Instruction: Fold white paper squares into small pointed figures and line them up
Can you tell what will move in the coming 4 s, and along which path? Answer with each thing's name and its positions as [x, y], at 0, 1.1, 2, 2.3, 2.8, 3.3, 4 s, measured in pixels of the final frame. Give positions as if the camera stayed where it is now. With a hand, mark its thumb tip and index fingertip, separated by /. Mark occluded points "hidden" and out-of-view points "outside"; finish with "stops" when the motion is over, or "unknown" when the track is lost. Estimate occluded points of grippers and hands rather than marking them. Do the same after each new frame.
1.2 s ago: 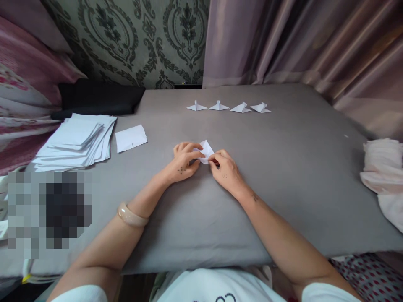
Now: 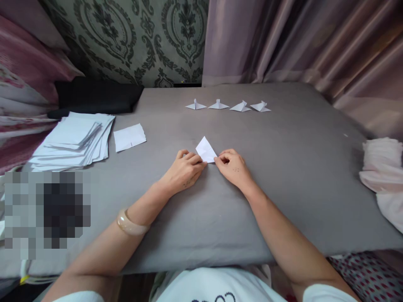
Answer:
left hand: [203, 168]/[207, 166] [212, 172]/[216, 163] [202, 164]/[201, 166] [204, 160]/[200, 164] [205, 157]/[202, 161] [205, 158]/[202, 159] [200, 162]/[201, 160]
right hand: [216, 159]/[218, 165] [220, 155]/[218, 155] [216, 162]/[213, 162] [215, 160]/[214, 161] [215, 158]/[215, 161] [219, 157]/[220, 159] [214, 159]/[210, 160]

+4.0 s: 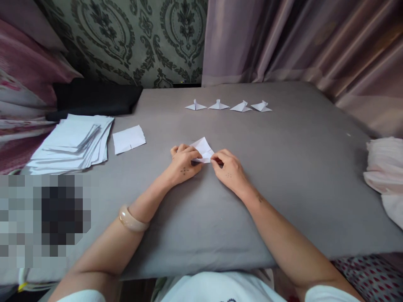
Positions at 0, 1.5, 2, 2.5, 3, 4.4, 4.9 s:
left hand: [201, 163]/[201, 162] [204, 166]/[207, 166] [206, 170]/[210, 164] [210, 171]/[215, 162] [206, 162]/[208, 158] [196, 148]/[198, 152] [202, 155]/[202, 150]
right hand: [215, 160]/[211, 162] [217, 162]/[214, 162] [217, 160]/[219, 164] [224, 148]/[224, 154] [217, 156]/[216, 157] [208, 162]/[211, 155] [218, 155]/[216, 151]

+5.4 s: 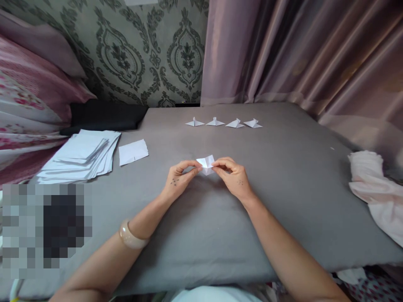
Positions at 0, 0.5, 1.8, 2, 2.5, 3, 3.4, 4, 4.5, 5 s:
white folded paper figure: [206, 165] [206, 172] [206, 176] [206, 176] [206, 167] [210, 170] [206, 171] [207, 164] [206, 170] [206, 175]
left hand: [202, 168]/[201, 168] [203, 172]/[202, 171] [206, 172]/[204, 173] [206, 171]/[204, 173] [203, 167]/[198, 168] [205, 174]/[207, 170] [205, 174]/[208, 172] [205, 169]/[202, 168] [206, 170]/[205, 170] [206, 172]/[204, 172]
right hand: [214, 168]/[212, 166] [212, 169]/[211, 168] [209, 173]/[210, 172] [208, 173]/[210, 171] [204, 177]/[211, 157] [215, 174]/[210, 163] [212, 174]/[206, 174] [207, 172]/[210, 164] [209, 173]/[206, 173] [208, 175]/[205, 176]

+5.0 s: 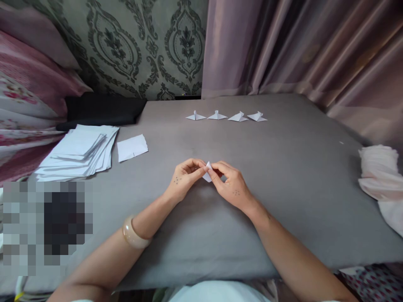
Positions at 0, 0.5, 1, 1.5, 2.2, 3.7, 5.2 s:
left hand: [208, 169]/[205, 169] [207, 167]/[205, 168] [201, 161]/[201, 166] [210, 171]/[208, 172] [215, 175]/[213, 178] [196, 173]/[203, 170] [200, 169]/[201, 169]
right hand: [210, 172]/[207, 173] [206, 174]/[203, 176] [204, 179]/[207, 185] [209, 169]/[209, 165] [217, 161]/[212, 171] [215, 172]/[210, 172] [215, 170]/[210, 169]

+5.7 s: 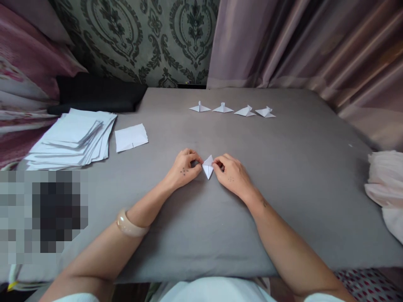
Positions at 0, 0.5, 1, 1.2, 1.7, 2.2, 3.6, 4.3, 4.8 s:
white folded paper figure: [208, 167] [208, 166] [208, 165] [208, 165] [209, 165] [208, 164] [209, 165] [208, 164] [207, 159]
left hand: [198, 165]/[204, 165] [202, 162]/[203, 165] [203, 162]/[203, 164] [204, 163]/[203, 164] [202, 163]/[206, 164] [201, 174]/[205, 174] [202, 174]/[208, 169] [215, 174]/[207, 167] [203, 156]/[207, 160]
right hand: [215, 164]/[213, 166] [215, 163]/[214, 166] [214, 163]/[214, 167] [214, 163]/[214, 167] [214, 163]/[214, 162] [214, 172]/[208, 168] [220, 170]/[211, 166] [223, 170]/[211, 165] [219, 160]/[221, 153]

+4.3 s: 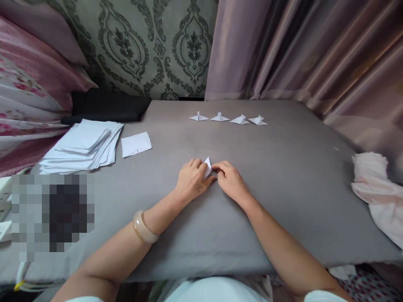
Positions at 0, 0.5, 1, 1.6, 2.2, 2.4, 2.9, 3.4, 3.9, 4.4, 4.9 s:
left hand: [214, 176]/[206, 170] [203, 158]/[206, 162] [209, 166]/[208, 166] [203, 175]/[209, 170] [204, 170]/[206, 172] [205, 170]/[205, 173] [206, 170]/[206, 172] [205, 170]/[205, 172] [205, 170]/[205, 172] [204, 170]/[207, 168] [206, 179]/[210, 179]
right hand: [221, 172]/[209, 168] [217, 162]/[219, 156] [216, 166]/[214, 162] [221, 174]/[212, 171] [218, 170]/[215, 173] [217, 169]/[216, 172] [217, 168]/[216, 172] [216, 168]/[216, 172] [215, 168]/[216, 172] [216, 169]/[217, 168] [217, 176]/[210, 173]

